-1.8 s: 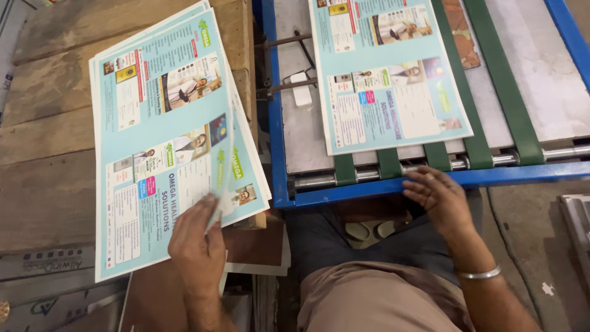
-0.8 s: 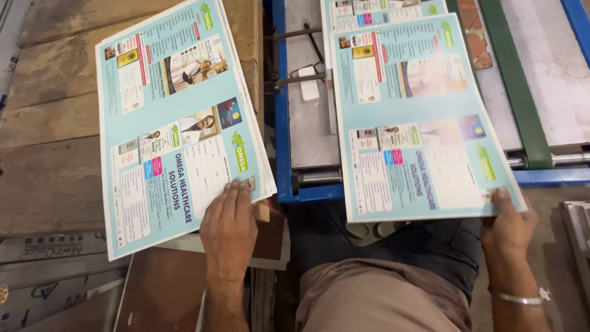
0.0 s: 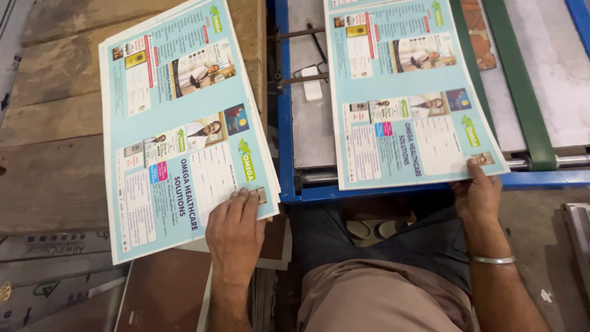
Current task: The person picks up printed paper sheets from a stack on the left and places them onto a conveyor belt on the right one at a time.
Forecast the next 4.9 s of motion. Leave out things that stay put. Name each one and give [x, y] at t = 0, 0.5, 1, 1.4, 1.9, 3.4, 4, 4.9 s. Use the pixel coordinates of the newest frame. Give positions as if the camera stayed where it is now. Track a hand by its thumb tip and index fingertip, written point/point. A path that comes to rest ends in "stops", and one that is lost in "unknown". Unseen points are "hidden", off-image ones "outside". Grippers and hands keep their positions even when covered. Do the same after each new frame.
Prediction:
light blue printed sheet: [410, 92] [372, 46] [372, 46] [372, 46] [372, 46] hidden hidden hidden
light blue printed sheet: [180, 127] [205, 126] [348, 102] [424, 124] [412, 117] [385, 11] [385, 11] hidden
light blue printed sheet: hidden [179, 122] [179, 122] [179, 122] [179, 122] [398, 106] [416, 127] [397, 52]
left hand: [263, 215]/[255, 193] [268, 201]/[267, 180] [296, 212]/[272, 182] [255, 194]/[253, 178] [260, 202]/[256, 189] [261, 205]/[249, 184] [249, 206]/[249, 188] [244, 206]/[246, 183]
right hand: [471, 161]/[469, 153] [392, 198]/[377, 184] [440, 170]/[443, 159] [494, 207]/[504, 193] [477, 193]/[483, 184] [474, 168]/[478, 164] [485, 209]/[488, 201] [407, 191]/[396, 178]

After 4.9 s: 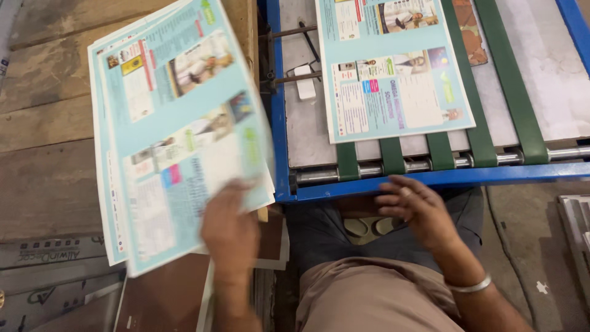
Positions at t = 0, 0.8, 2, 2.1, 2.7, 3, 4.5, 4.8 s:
light blue printed sheet: [183, 129] [421, 109] [399, 49] [399, 49] [399, 49] [399, 49] hidden hidden
light blue printed sheet: [109, 157] [109, 157] [174, 130] [165, 133] [323, 108] [409, 102] [390, 45] [390, 45]
light blue printed sheet: hidden hidden hidden [171, 123] [171, 123] [171, 123] [273, 125] [385, 90]
left hand: [241, 209]/[243, 186] [252, 196]/[250, 177] [243, 216]/[240, 193] [219, 206]/[218, 184] [313, 218]/[290, 186] [254, 198]/[247, 177] [357, 220]/[345, 192] [397, 331]/[438, 295]
right hand: [404, 190]/[393, 177] [484, 184]/[494, 172] [446, 167]/[438, 160] [436, 174]/[426, 166] [420, 174]/[421, 163] [482, 174]/[491, 162] [371, 199]/[359, 181] [465, 169]/[474, 149]

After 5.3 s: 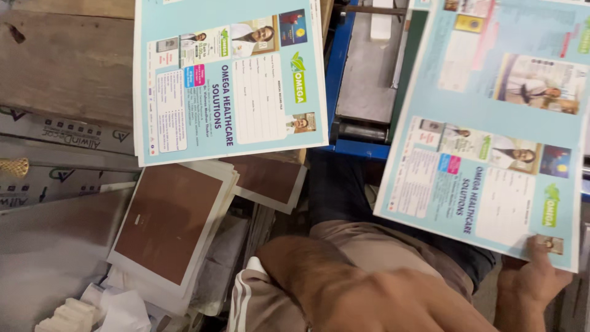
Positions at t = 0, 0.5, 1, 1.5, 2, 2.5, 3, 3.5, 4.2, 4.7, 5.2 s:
light blue printed sheet: [493, 120] [503, 106] [503, 51] outside outside outside hidden hidden hidden hidden hidden
light blue printed sheet: [226, 28] [226, 28] [226, 28] [299, 46] [486, 63] [494, 118] [508, 64] outside outside outside hidden
light blue printed sheet: hidden hidden hidden [248, 42] [248, 42] [248, 42] [248, 42] [254, 54] [501, 89] [481, 119] [483, 71]
left hand: outside [307, 156]/[301, 125] [302, 169]/[298, 140] [365, 172]/[370, 150] [305, 163]/[292, 129] [298, 158]/[290, 129] [287, 152]/[287, 133] [312, 146]/[316, 129] [301, 135]/[295, 111] [300, 140]/[299, 128] [301, 154]/[301, 133]
right hand: [532, 238]/[553, 223] [547, 212]/[562, 208] [521, 162]/[512, 155] [419, 189]/[402, 166] [540, 169]/[557, 152] [528, 231]/[538, 220] [533, 163]/[537, 155] [445, 179]/[430, 161] [554, 190]/[563, 178] [524, 228]/[534, 220] [521, 164]/[514, 158]

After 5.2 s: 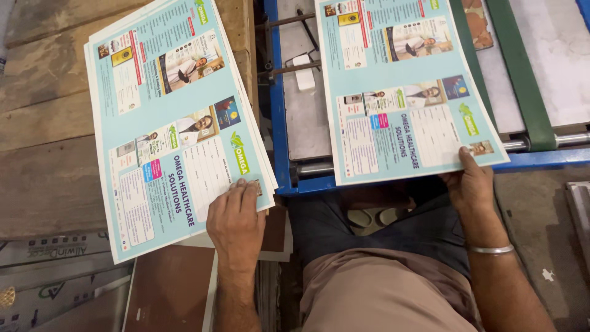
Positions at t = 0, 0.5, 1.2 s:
light blue printed sheet: [404, 78] [391, 40] hidden
light blue printed sheet: [175, 122] [178, 130] [404, 96]
left hand: [260, 202]/[253, 183] [239, 203]/[242, 180] [259, 192]/[248, 171]
right hand: [464, 148]/[458, 144] [408, 187]/[393, 175] [483, 162]/[488, 151]

